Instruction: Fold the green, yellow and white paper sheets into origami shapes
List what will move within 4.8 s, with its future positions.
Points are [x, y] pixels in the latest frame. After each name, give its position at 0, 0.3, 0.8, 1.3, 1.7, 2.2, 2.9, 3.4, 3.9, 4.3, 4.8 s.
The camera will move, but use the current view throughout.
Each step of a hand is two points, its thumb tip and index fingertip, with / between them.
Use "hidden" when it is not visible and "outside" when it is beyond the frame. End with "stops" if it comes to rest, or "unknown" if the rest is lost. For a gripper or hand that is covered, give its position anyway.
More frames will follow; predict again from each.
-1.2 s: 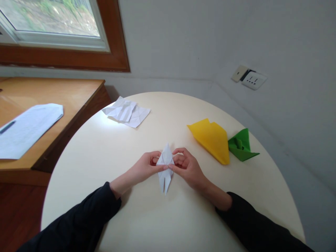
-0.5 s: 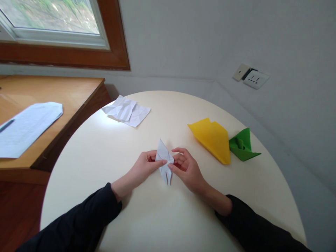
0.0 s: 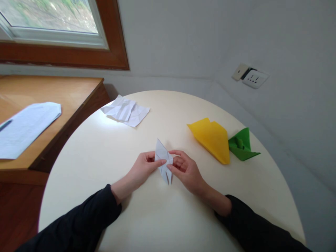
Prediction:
left hand: [168, 161]/[168, 162] [167, 160]/[167, 162] [169, 160]/[168, 162] [169, 160]/[165, 167] [170, 161]/[164, 168] [170, 160]/[162, 167] [169, 166]/[167, 167] [170, 169]/[169, 163] [166, 167]/[168, 157] [165, 164]/[166, 154] [165, 165]/[168, 156]
right hand: [167, 166]/[168, 154] [168, 165]/[168, 153] [168, 166]/[165, 162] [169, 166]/[164, 161] [171, 163]/[165, 162] [170, 163]/[172, 155] [172, 167]/[173, 167] [173, 167]/[171, 169] [173, 165]/[170, 168] [171, 165]/[169, 165] [170, 163]/[170, 164]

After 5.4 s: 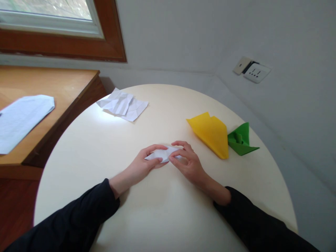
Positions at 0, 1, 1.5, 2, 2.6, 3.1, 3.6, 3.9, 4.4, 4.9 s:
left hand: [165, 159]/[166, 150] [165, 163]/[166, 151] [166, 163]/[165, 150] [167, 163]/[165, 151] [167, 163]/[165, 152] [167, 164]/[165, 151] [165, 160]/[163, 148] [164, 155]/[161, 144] [165, 157]/[163, 146] [166, 157]/[164, 146]
right hand: [170, 157]/[170, 159] [168, 158]/[168, 160] [168, 158]/[169, 160] [167, 158]/[168, 161] [167, 158]/[168, 159] [167, 158]/[168, 156] [172, 154]/[175, 143] [178, 148]/[184, 144] [171, 152]/[174, 161] [169, 154]/[172, 162]

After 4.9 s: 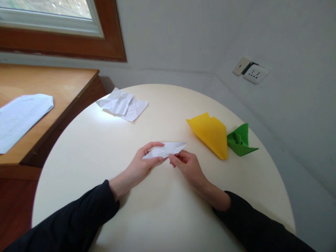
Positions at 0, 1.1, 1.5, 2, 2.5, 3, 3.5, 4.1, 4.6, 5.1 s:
white diamond-shaped origami piece: [165, 150] [167, 150] [167, 150] [168, 151] [168, 151] [168, 151] [168, 155] [167, 148] [160, 151] [157, 157]
left hand: [166, 157]/[164, 147] [167, 157]/[166, 148] [167, 158]/[166, 148] [166, 160]/[167, 148] [167, 161]/[169, 147] [166, 159]/[168, 147] [163, 162]/[169, 151] [168, 159]/[168, 143] [163, 149]/[165, 147] [165, 153]/[167, 155]
right hand: [169, 154]/[172, 162] [167, 156]/[169, 164] [167, 156]/[169, 162] [165, 159]/[165, 158] [165, 160]/[166, 163] [166, 160]/[166, 160] [176, 151]/[177, 144] [177, 148]/[180, 152] [167, 159]/[169, 160] [170, 161]/[167, 155]

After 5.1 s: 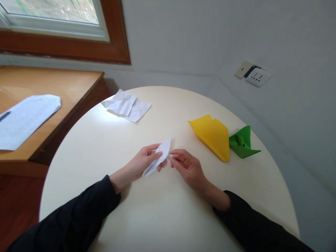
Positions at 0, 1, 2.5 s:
white diamond-shaped origami piece: [159, 157] [164, 163] [165, 164]
left hand: [166, 153]/[168, 155] [169, 168]/[177, 149] [170, 171]/[175, 151]
right hand: [171, 161]/[169, 155] [169, 168]/[167, 169] [167, 161]/[172, 165]

